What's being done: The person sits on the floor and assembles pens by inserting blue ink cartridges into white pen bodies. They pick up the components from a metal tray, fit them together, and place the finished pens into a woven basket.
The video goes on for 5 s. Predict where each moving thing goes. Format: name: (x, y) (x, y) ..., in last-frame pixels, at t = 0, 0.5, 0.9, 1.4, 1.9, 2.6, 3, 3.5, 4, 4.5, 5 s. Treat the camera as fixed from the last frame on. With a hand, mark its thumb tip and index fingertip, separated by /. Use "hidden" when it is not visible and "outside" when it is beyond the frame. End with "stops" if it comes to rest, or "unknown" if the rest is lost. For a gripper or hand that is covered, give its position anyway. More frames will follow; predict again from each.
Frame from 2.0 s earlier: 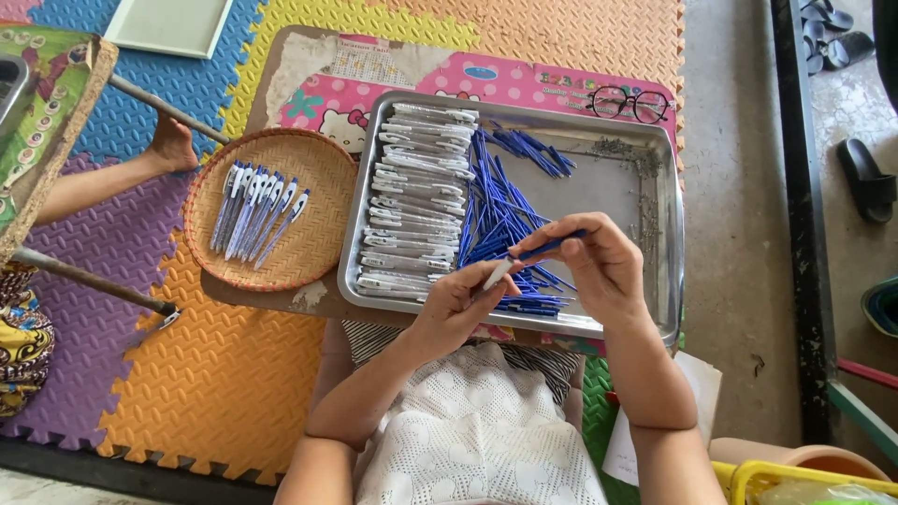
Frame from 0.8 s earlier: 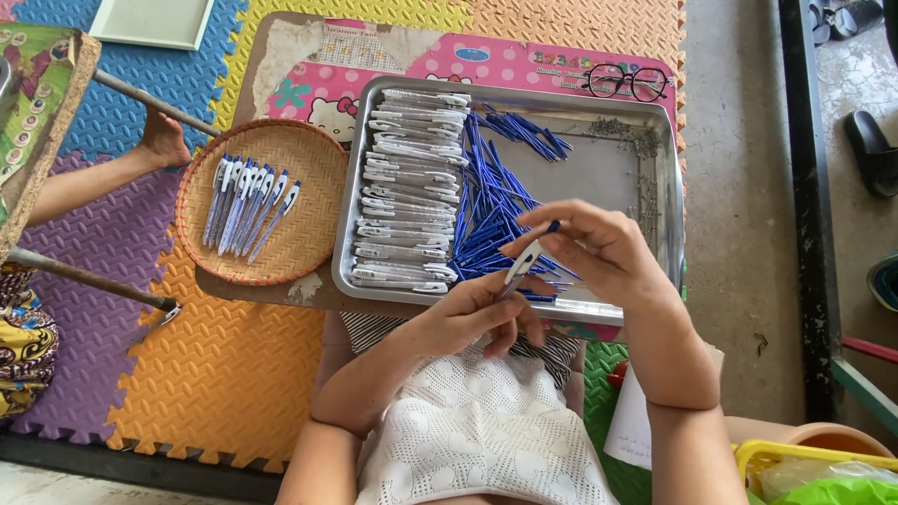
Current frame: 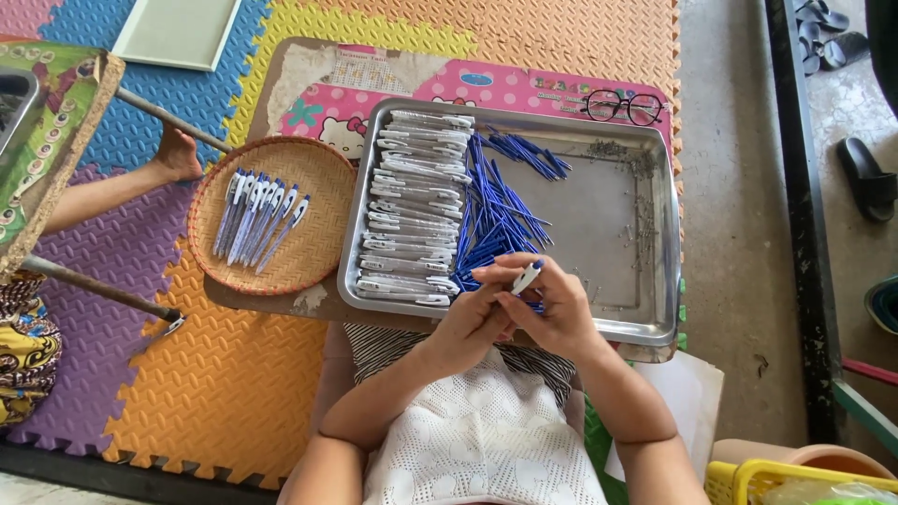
white pen body with clip: (521, 285) (532, 343) (527, 341) (525, 336) (524, 344) (531, 345) (538, 351) (508, 329) (292, 216) (286, 221) (279, 223)
left hand: (515, 304)/(522, 321) (514, 352)/(540, 332) (523, 356)/(545, 340) (516, 350)/(534, 339) (521, 358)/(541, 353) (525, 360)/(552, 339) (528, 366)/(559, 347) (501, 350)/(518, 324) (296, 224)/(292, 208) (293, 220)/(264, 193) (276, 227)/(267, 202)
right hand: (497, 295)/(498, 253) (557, 331)/(520, 353) (525, 350)/(520, 336) (522, 332)/(513, 331) (555, 326)/(515, 343) (562, 337)/(512, 344) (569, 336)/(524, 357) (518, 352)/(526, 289) (616, 285)/(623, 261) (612, 284)/(612, 264) (610, 287)/(606, 271)

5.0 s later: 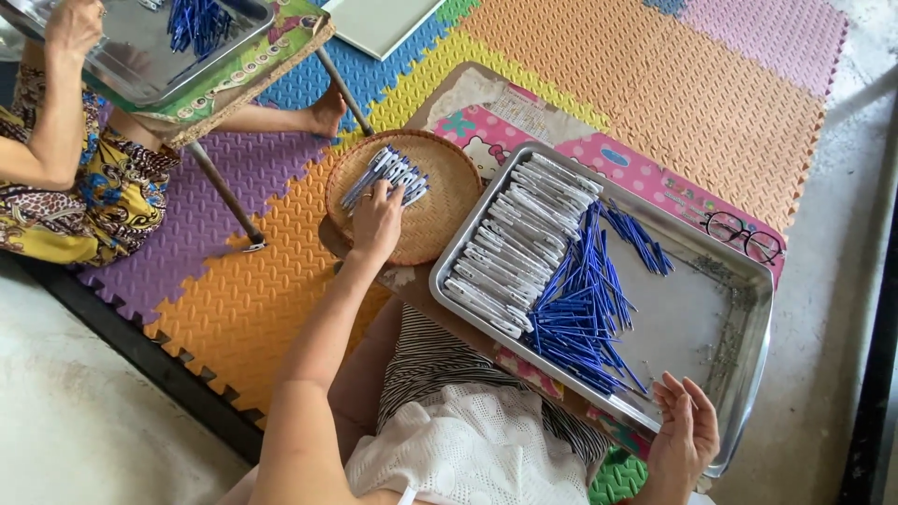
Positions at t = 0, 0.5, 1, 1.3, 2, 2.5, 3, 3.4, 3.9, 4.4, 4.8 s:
thin blue ink cartridge: hidden hidden hidden hidden hidden hidden (621, 346) (763, 424) (778, 461) (774, 456) (776, 432)
left hand: (396, 207)/(401, 184) (411, 204)/(404, 173) (512, 255)/(513, 200) (581, 300)/(601, 276) (596, 313)/(591, 309) (604, 323)/(606, 318) (609, 345)/(616, 343) (613, 358)/(616, 351) (696, 362)/(715, 362) (714, 366)/(721, 364) (703, 353)/(715, 352)
right hand: (685, 396)/(684, 379) (682, 395)/(683, 379) (681, 396)/(682, 379) (681, 394)/(680, 379) (674, 395)/(671, 379) (672, 396)/(669, 379) (617, 355)/(631, 339) (753, 411)/(750, 404) (780, 457)/(774, 445) (777, 455)/(769, 438) (788, 439)/(773, 419)

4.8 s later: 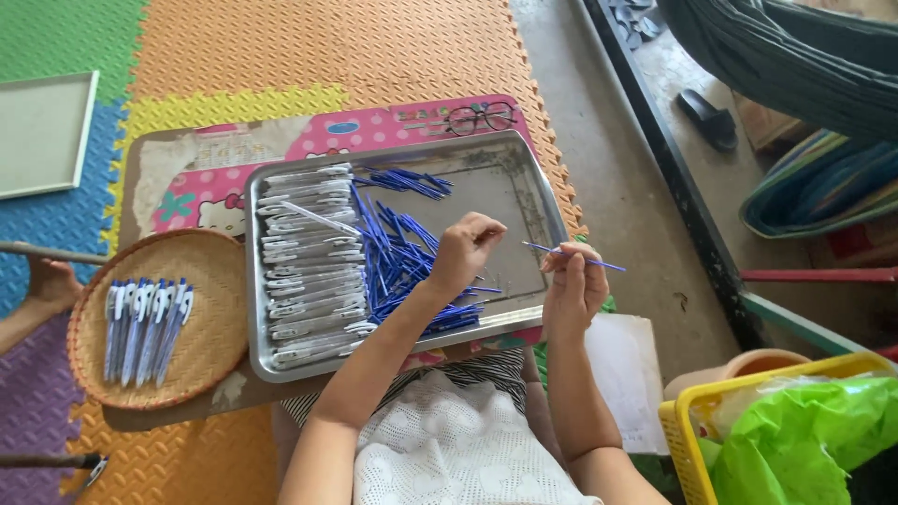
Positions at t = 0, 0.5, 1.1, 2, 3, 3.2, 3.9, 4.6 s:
thin blue ink cartridge: (574, 257) (527, 249) (536, 253) (541, 257) (477, 295) (533, 272) (512, 292) (480, 320)
small metal spring: (502, 230) (504, 243) (510, 249) (515, 247) (458, 295) (502, 300) (465, 303) (459, 335)
left hand: (502, 235)/(507, 229) (506, 252)/(511, 234) (511, 256)/(511, 244) (506, 254)/(516, 244) (454, 303)/(459, 293) (448, 298)/(447, 283) (454, 315)/(452, 299) (474, 334)/(473, 310)
right hand: (582, 256)/(566, 249) (519, 254)/(516, 245) (516, 256)/(516, 250) (519, 254)/(519, 250) (477, 298)/(461, 288) (525, 276)/(500, 272) (499, 298)/(509, 278) (506, 308)/(484, 308)

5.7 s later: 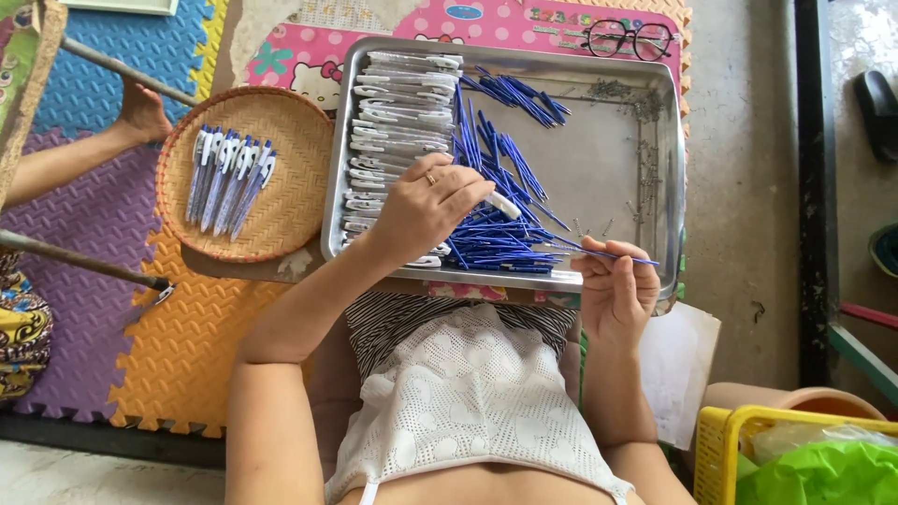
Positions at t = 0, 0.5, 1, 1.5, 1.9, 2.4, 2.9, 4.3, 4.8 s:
thin blue ink cartridge: (606, 254) (600, 262) (516, 267) hidden hidden hidden hidden hidden hidden
white pen body with clip: (484, 195) (504, 233) (464, 288) (457, 276) (437, 276) (440, 275) (440, 273) (478, 271) (488, 286)
left hand: (483, 190)/(487, 184) (493, 236)/(502, 231) (463, 304)/(474, 286) (459, 296)/(465, 272) (442, 280)/(449, 260) (445, 279)/(452, 261) (445, 280)/(451, 262) (492, 289)/(487, 265) (498, 297)/(498, 277)
right hand: (626, 262)/(612, 245) (612, 267)/(596, 254) (507, 271)/(498, 254) (471, 278)/(460, 244) (528, 239)/(519, 214) (477, 199)/(473, 200) (501, 200)/(493, 192) (559, 246)/(545, 239) (546, 256)/(531, 246)

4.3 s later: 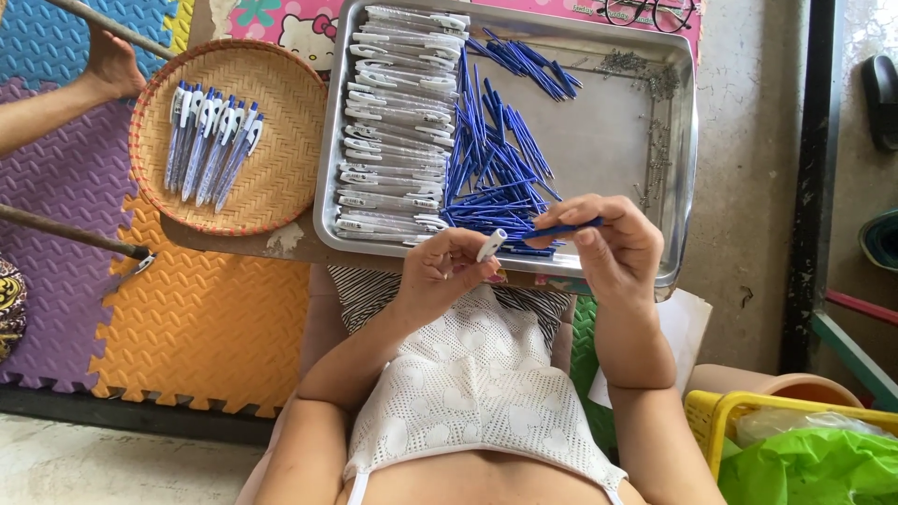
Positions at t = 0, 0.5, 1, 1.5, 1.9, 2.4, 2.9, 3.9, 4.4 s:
white pen body with clip: (487, 251) (498, 268) (495, 298) (489, 283) (512, 266) (518, 268) (520, 258) (532, 245) (529, 248)
blue pen plunger insert: (561, 229) (555, 240) (561, 294) (551, 279) (545, 224) (552, 222) (547, 222) (557, 214) (554, 215)
left hand: (499, 270)/(495, 245) (506, 279)/(508, 259) (507, 299)/(507, 287) (508, 291)/(510, 273) (517, 290)/(521, 258) (525, 290)/(531, 263) (523, 279)/(527, 255) (523, 292)/(546, 258) (520, 291)/(540, 257)
right hand: (579, 230)/(563, 221) (567, 240)/(550, 228) (580, 301)/(557, 289) (558, 280)/(537, 264) (538, 226)/(521, 214) (540, 223)/(528, 229) (537, 227)/(525, 225) (566, 205)/(549, 206) (565, 220)/(541, 200)

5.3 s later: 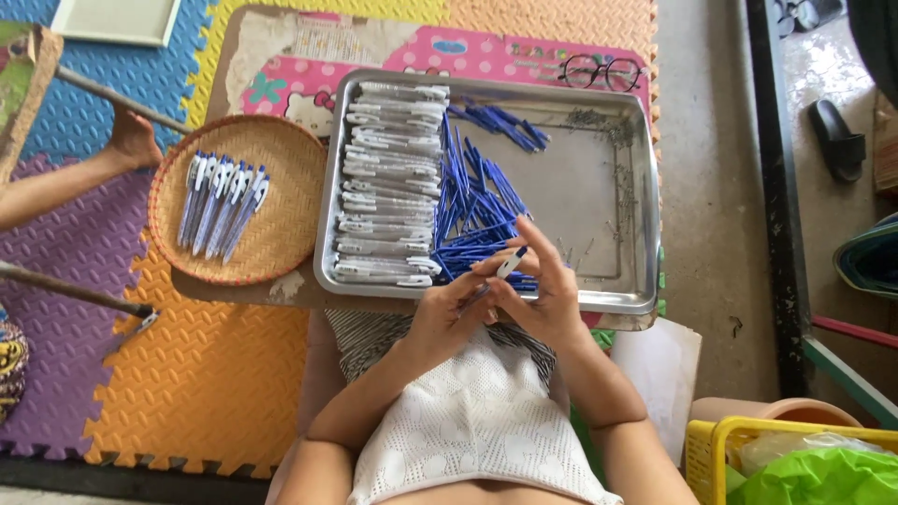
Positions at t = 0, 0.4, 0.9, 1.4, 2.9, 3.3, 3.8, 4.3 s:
white pen body with clip: (501, 274) (487, 300) (496, 308) (502, 311) (489, 311) (488, 308) (506, 304) (451, 278)
left hand: (495, 299)/(505, 276) (476, 311)/(491, 289) (485, 325)/(496, 301) (486, 329)/(498, 301) (478, 327)/(488, 305) (480, 325)/(492, 301) (489, 321)/(499, 301) (444, 291)/(449, 268)
right hand: (490, 277)/(522, 214) (518, 287)/(475, 288) (505, 317)/(489, 297) (484, 321)/(490, 296) (525, 301)/(513, 284) (511, 315)/(512, 287) (490, 314)/(492, 287) (536, 298)/(513, 284)

